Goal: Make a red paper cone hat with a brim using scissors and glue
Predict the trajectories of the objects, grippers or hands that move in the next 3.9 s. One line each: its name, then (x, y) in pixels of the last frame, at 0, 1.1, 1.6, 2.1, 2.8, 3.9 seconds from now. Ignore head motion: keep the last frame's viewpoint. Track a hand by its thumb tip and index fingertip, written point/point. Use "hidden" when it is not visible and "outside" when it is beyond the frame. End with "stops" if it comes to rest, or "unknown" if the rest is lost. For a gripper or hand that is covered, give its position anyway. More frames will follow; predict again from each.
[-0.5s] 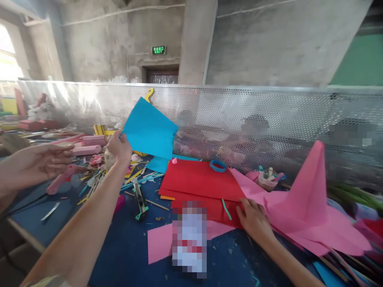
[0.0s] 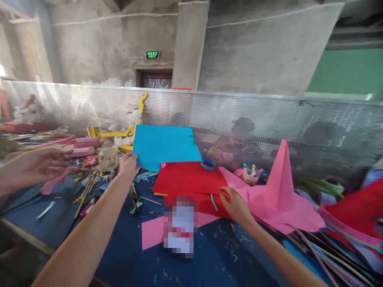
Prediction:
blue paper sheet: hidden hidden (182, 175) (200, 186) (223, 185) (215, 203)
red paper sheet: (189, 178) (189, 178) (189, 178) (189, 178) (189, 178) (184, 169)
right hand: (223, 193)/(219, 190) (211, 199)/(208, 197) (208, 204)/(203, 199) unknown

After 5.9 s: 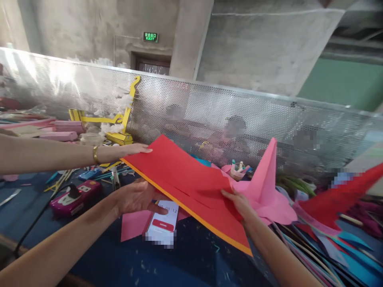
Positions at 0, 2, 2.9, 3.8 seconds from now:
red paper sheet: (186, 179) (192, 160) (194, 143) (209, 156)
stack of red and orange paper sheets: (184, 206) (153, 171) stops
left hand: (156, 186)/(170, 179) (156, 154)/(157, 155) (158, 163)/(157, 158) (162, 177)/(162, 173)
right hand: (220, 191)/(221, 189) (230, 179)/(231, 170) (206, 170)/(205, 162) (227, 182)/(225, 178)

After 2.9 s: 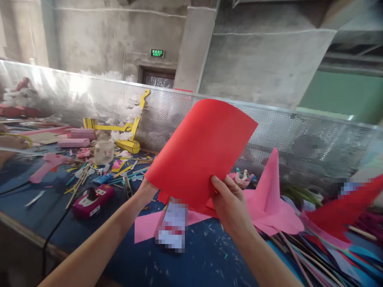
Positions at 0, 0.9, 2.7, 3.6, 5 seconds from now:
red paper sheet: (200, 151) (215, 166) (207, 185) (208, 172) (204, 164)
left hand: (170, 170)/(168, 165) (174, 183)/(173, 179) (215, 189)/(194, 153) (213, 183)/(193, 162) (189, 201)/(180, 163)
right hand: (215, 176)/(213, 169) (234, 188)/(231, 184) (242, 225)/(220, 202) (232, 211)/(231, 182) (211, 181)/(207, 174)

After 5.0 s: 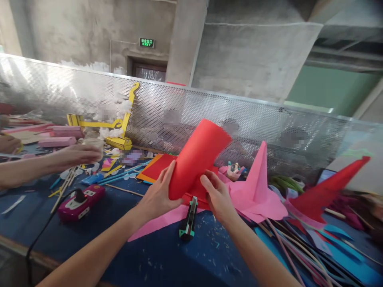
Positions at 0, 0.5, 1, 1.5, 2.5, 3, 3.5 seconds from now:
red paper sheet: (196, 159) (179, 163) (195, 168) (190, 163) (179, 164) (186, 164) (184, 168)
left hand: (182, 197)/(172, 159) (163, 173)/(163, 169) (182, 182)/(175, 167) (173, 192)/(169, 166) (171, 177)/(167, 168) (171, 191)/(169, 170) (182, 204)/(170, 171)
right hand: (203, 176)/(200, 169) (208, 211)/(199, 175) (213, 200)/(214, 200) (196, 186)/(203, 181) (196, 178)/(202, 166) (192, 163)/(199, 168) (184, 162)/(188, 160)

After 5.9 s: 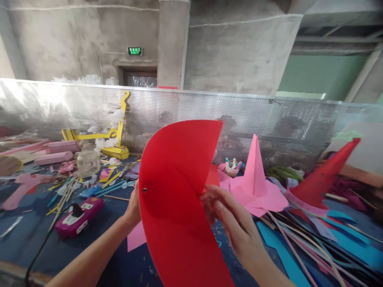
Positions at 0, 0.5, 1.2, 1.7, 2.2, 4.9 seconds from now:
red paper sheet: (178, 195) (189, 196) (190, 196) (192, 186) (190, 170) (182, 165)
right hand: (214, 206)/(203, 196) (201, 199)/(189, 200) (200, 185)/(188, 202) (237, 162)/(232, 156) (200, 182)/(204, 162) (170, 195)/(170, 179)

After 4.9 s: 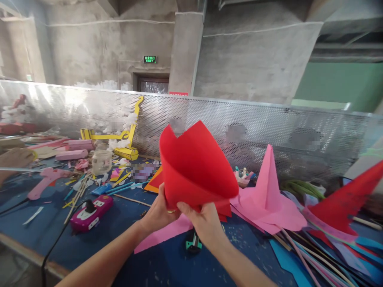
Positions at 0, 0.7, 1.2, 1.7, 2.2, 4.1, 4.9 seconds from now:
red paper sheet: (193, 171) (176, 179) (182, 173) (185, 173) (197, 177) (205, 168) (200, 174)
right hand: (180, 201)/(180, 185) (191, 185)/(190, 179) (195, 190)/(192, 180) (196, 181)/(197, 178) (194, 180)/(194, 183) (177, 195)/(196, 177) (188, 202)/(188, 190)

